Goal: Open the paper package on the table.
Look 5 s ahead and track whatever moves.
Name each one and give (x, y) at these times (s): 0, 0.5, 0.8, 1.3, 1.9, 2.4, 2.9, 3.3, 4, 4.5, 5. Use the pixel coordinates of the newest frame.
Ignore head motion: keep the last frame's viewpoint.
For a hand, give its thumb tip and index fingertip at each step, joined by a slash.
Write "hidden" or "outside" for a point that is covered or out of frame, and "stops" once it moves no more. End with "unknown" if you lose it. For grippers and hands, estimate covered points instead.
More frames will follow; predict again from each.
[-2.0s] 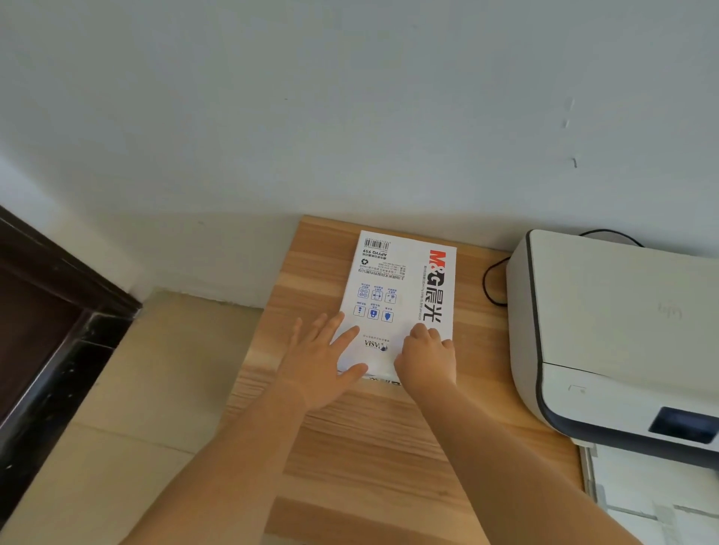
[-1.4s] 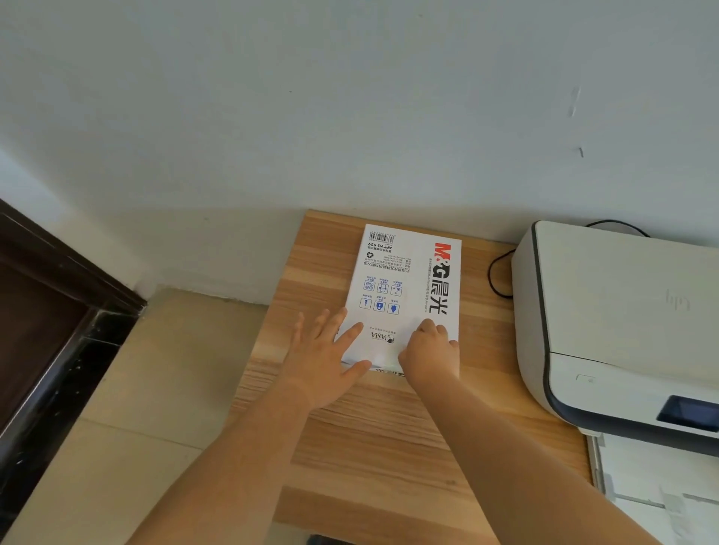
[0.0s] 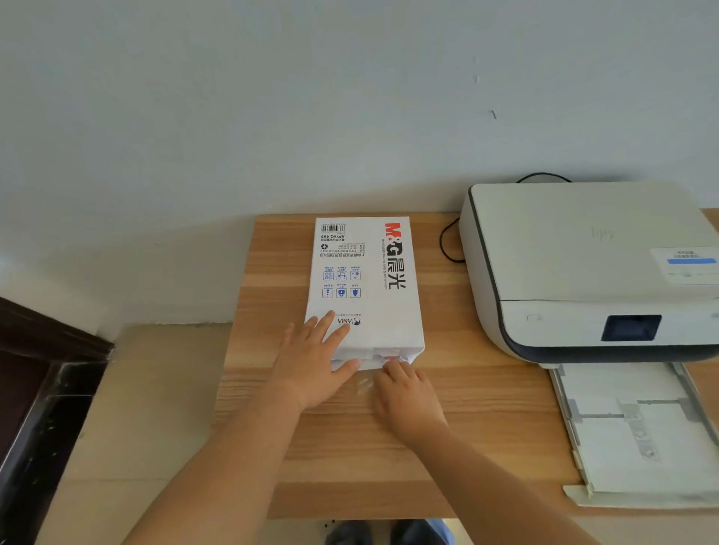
left hand: (358, 357)/(347, 320) (356, 359)/(346, 321) (342, 360)/(330, 323) (363, 358)/(355, 315) (368, 363)/(364, 314) (365, 353)/(365, 317) (364, 364)/(361, 321) (370, 364)/(371, 320) (377, 334)/(370, 333) (372, 353)/(366, 319) (358, 359)/(347, 333)
right hand: (381, 402)/(383, 393) (391, 357)/(415, 317) (393, 361)/(414, 323) (420, 370)/(435, 334) (416, 365)/(429, 332) (400, 370)/(405, 332) (424, 371)/(439, 332) (425, 367)/(447, 333) (389, 344)/(402, 325) (386, 321)/(388, 305) (386, 321)/(388, 310)

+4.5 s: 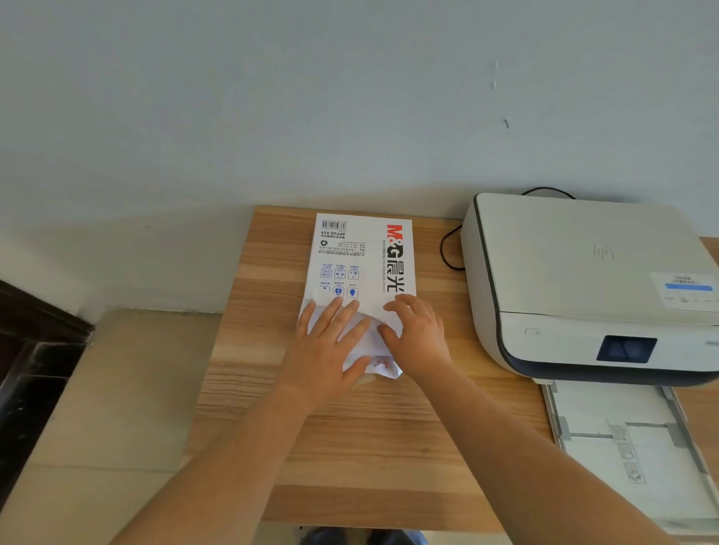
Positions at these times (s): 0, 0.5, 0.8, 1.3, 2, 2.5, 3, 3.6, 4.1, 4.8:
white sheet of paper: hidden (337, 353) (345, 353) (345, 353) (354, 365) (360, 384) (358, 394) (354, 402) (352, 416) (354, 435)
left hand: (366, 355)/(363, 320) (351, 360)/(341, 333) (346, 362)/(340, 338) (331, 361)/(335, 354) (323, 376)/(338, 367) (316, 415)/(337, 408) (321, 383)/(307, 357) (303, 375)/(304, 363) (302, 398)/(302, 378) (282, 440)/(291, 400)
right hand: (382, 324)/(385, 308) (383, 323)/(384, 312) (383, 325)/(381, 315) (381, 326)/(385, 311) (381, 365)/(383, 337) (408, 375)/(423, 366) (409, 398)/(408, 399) (410, 387)/(409, 373) (406, 404)/(410, 383) (418, 442)/(413, 405)

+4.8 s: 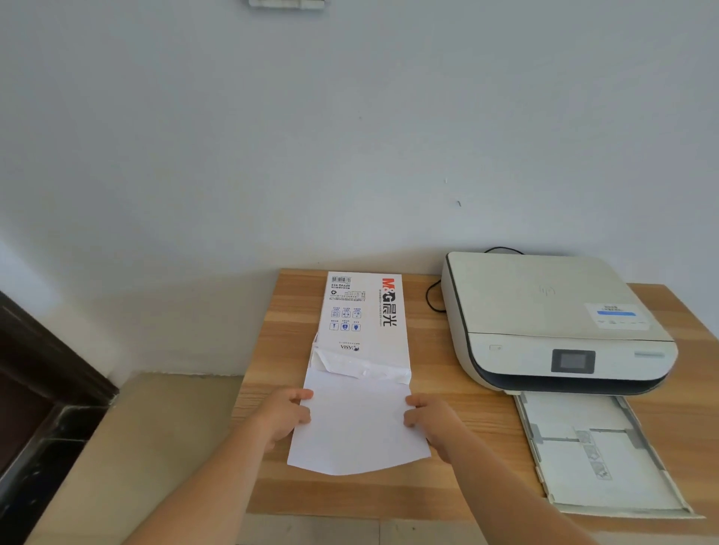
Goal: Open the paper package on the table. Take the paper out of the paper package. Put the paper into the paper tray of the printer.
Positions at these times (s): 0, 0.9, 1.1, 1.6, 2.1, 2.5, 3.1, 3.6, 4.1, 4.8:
white sheet of paper: (358, 420) (330, 387) (347, 356) (401, 365) (517, 358) (605, 366) (642, 353) (634, 355) (658, 391) (669, 472)
left hand: (304, 420)/(310, 396) (255, 403)/(269, 364) (277, 382)/(278, 340) (337, 385)/(337, 343) (452, 375)/(447, 337) (546, 385)/(534, 346) (581, 363)/(572, 330) (585, 368)/(576, 337) (621, 411)/(598, 380) (635, 495)/(610, 456)
right hand: (408, 425)/(405, 403) (403, 409)/(401, 376) (423, 379)/(421, 342) (478, 398)/(474, 356) (596, 383)/(583, 345) (688, 390)/(670, 353) outside/(710, 346) (706, 376)/(689, 347) (716, 401)/(699, 376) outside/(718, 467)

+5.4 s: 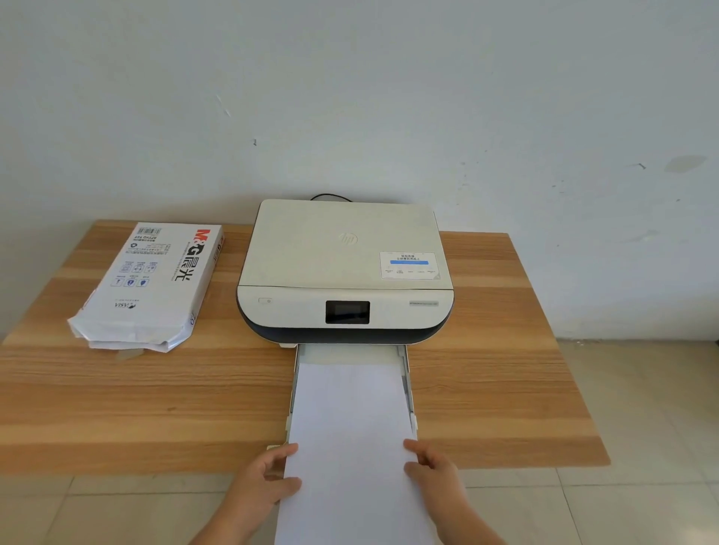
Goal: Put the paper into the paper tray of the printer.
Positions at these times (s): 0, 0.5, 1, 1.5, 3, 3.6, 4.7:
white sheet of paper: (353, 452) (353, 435) (351, 415) (350, 411) (351, 393) stops
left hand: (298, 490)/(299, 454) (296, 459)/(300, 433) (298, 434)/(298, 409) (304, 432)/(299, 405) (297, 403)/(299, 380) (300, 397)/(302, 383) (307, 378)/(308, 374)
right hand: (408, 474)/(401, 449) (409, 453)/(404, 430) (398, 421)/(402, 402) (387, 421)/(400, 400) (387, 385)/(394, 370) (388, 376)/(394, 364) (407, 374)/(407, 364)

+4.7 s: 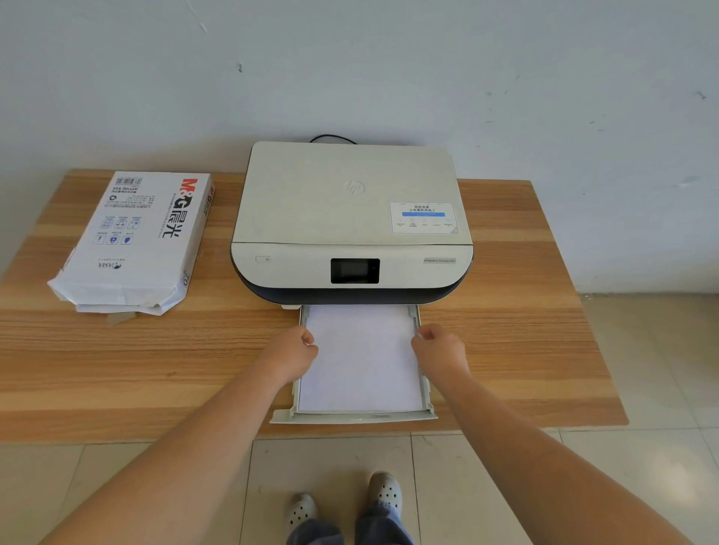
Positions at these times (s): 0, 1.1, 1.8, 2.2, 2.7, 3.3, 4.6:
left hand: (313, 343)/(314, 338) (315, 406)/(335, 363) (317, 407)/(334, 363) (325, 399)/(340, 355) (330, 389)/(342, 352) (325, 362)/(310, 335) (301, 334)/(298, 346)
right hand: (420, 337)/(420, 326) (399, 405)/(382, 357) (394, 403)/(377, 355) (382, 389)/(372, 346) (379, 385)/(373, 341) (396, 363)/(406, 335) (424, 341)/(424, 349)

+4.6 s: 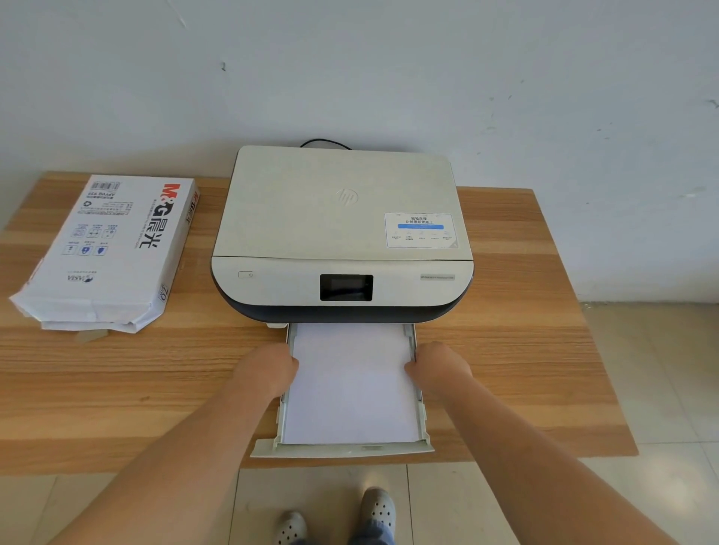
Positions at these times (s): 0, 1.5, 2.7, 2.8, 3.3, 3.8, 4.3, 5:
left hand: (288, 355)/(284, 368) (290, 358)/(288, 366) (326, 414)/(315, 376) (330, 435)/(317, 384) (326, 462)/(313, 394) (321, 459)/(307, 401) (315, 447)/(299, 378) (320, 429)/(305, 363)
right hand: (420, 364)/(419, 372) (420, 365)/(416, 374) (391, 398)/(402, 383) (383, 416)/(394, 386) (371, 460)/(384, 398) (374, 458)/(391, 411) (375, 443)/(385, 377) (377, 430)/(389, 364)

